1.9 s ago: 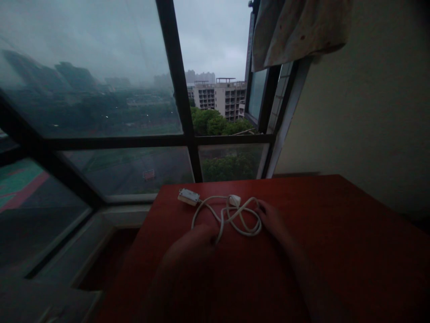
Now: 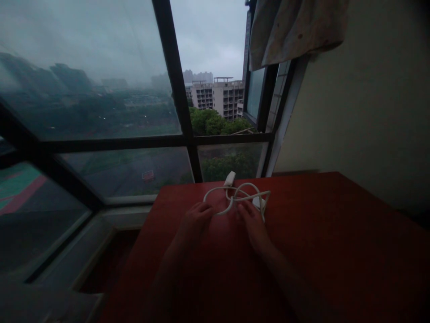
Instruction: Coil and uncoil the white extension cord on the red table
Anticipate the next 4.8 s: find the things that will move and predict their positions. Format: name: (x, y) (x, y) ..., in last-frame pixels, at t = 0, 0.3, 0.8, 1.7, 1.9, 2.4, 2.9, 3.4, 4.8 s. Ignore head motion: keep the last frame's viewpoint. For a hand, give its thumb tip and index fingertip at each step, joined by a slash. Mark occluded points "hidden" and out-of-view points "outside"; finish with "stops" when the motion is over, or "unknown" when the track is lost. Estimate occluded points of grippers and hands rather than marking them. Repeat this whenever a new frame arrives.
white extension cord: (235, 197) (236, 198) (237, 206) (244, 220) (250, 218) (255, 214) (248, 210) stops
left hand: (213, 214)/(220, 214) (214, 213)/(222, 207) (218, 218)/(226, 221) (193, 206)/(200, 204) (189, 212)/(197, 207) (180, 212)/(189, 205) (180, 215)/(185, 208) (200, 220)/(204, 222) (207, 207)/(214, 201)
right hand: (241, 206)/(237, 200) (244, 206)/(238, 206) (242, 209)/(238, 213) (259, 209)/(251, 212) (275, 204)/(267, 201) (308, 193)/(303, 196) (287, 195)/(284, 190) (258, 219)/(255, 219) (270, 213)/(266, 206)

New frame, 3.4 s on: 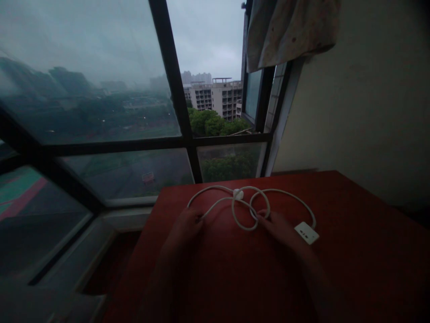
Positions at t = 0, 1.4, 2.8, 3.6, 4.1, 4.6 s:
left hand: (201, 221)/(205, 222) (208, 207)/(214, 202) (219, 219)/(227, 215) (216, 211)/(220, 207) (240, 229)/(242, 233) (230, 221)/(234, 221)
right hand: (258, 218)/(255, 218) (270, 212)/(266, 205) (290, 207)/(290, 192) (271, 198)/(267, 196) (258, 203)/(257, 208) (254, 213)/(250, 210)

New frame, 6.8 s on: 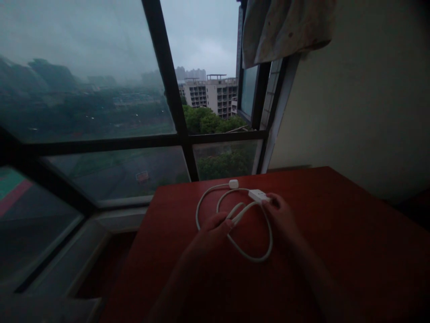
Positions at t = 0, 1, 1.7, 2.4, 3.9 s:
left hand: (233, 221)/(232, 228) (238, 224)/(237, 233) (229, 213)/(232, 219) (228, 213)/(231, 216) (210, 204)/(210, 210)
right hand: (264, 200)/(265, 196) (249, 220)/(256, 215) (248, 219)/(246, 216) (231, 231)/(231, 211) (312, 228)/(315, 212)

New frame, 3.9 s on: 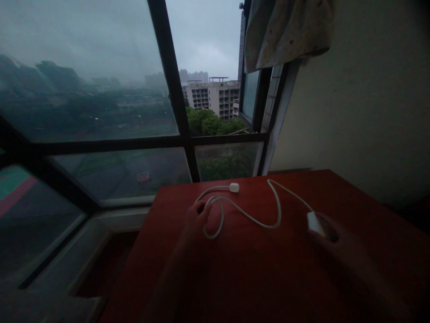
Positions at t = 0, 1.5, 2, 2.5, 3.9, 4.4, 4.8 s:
white extension cord: (245, 214) (239, 211) (239, 211) (239, 210) (232, 207) (234, 219) (236, 221)
left hand: (212, 204)/(211, 210) (211, 205)/(213, 210) (199, 201)/(201, 201) (203, 203)/(204, 202) (183, 196)/(186, 204) (173, 204)/(175, 212) (180, 212)/(179, 222)
right hand: (313, 231)/(316, 215) (281, 212)/(277, 202) (260, 250)/(249, 246) (261, 246)/(250, 235) (227, 226)/(221, 220) (244, 217)/(240, 209) (260, 194)/(256, 191)

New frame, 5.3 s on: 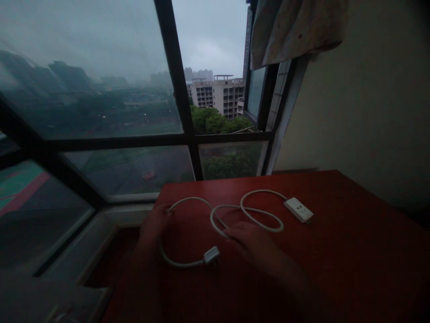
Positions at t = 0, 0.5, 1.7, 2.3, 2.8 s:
white extension cord: (232, 220) (238, 220) (225, 217) (222, 214) (220, 212)
left hand: (174, 210)/(173, 207) (193, 205)/(190, 196) (220, 269)/(227, 254) (225, 251)/(233, 237) (215, 232)/(223, 223)
right hand: (230, 240)/(222, 241) (242, 249)/(235, 249) (212, 231)/(208, 231) (289, 213)/(287, 200) (269, 199)/(269, 196)

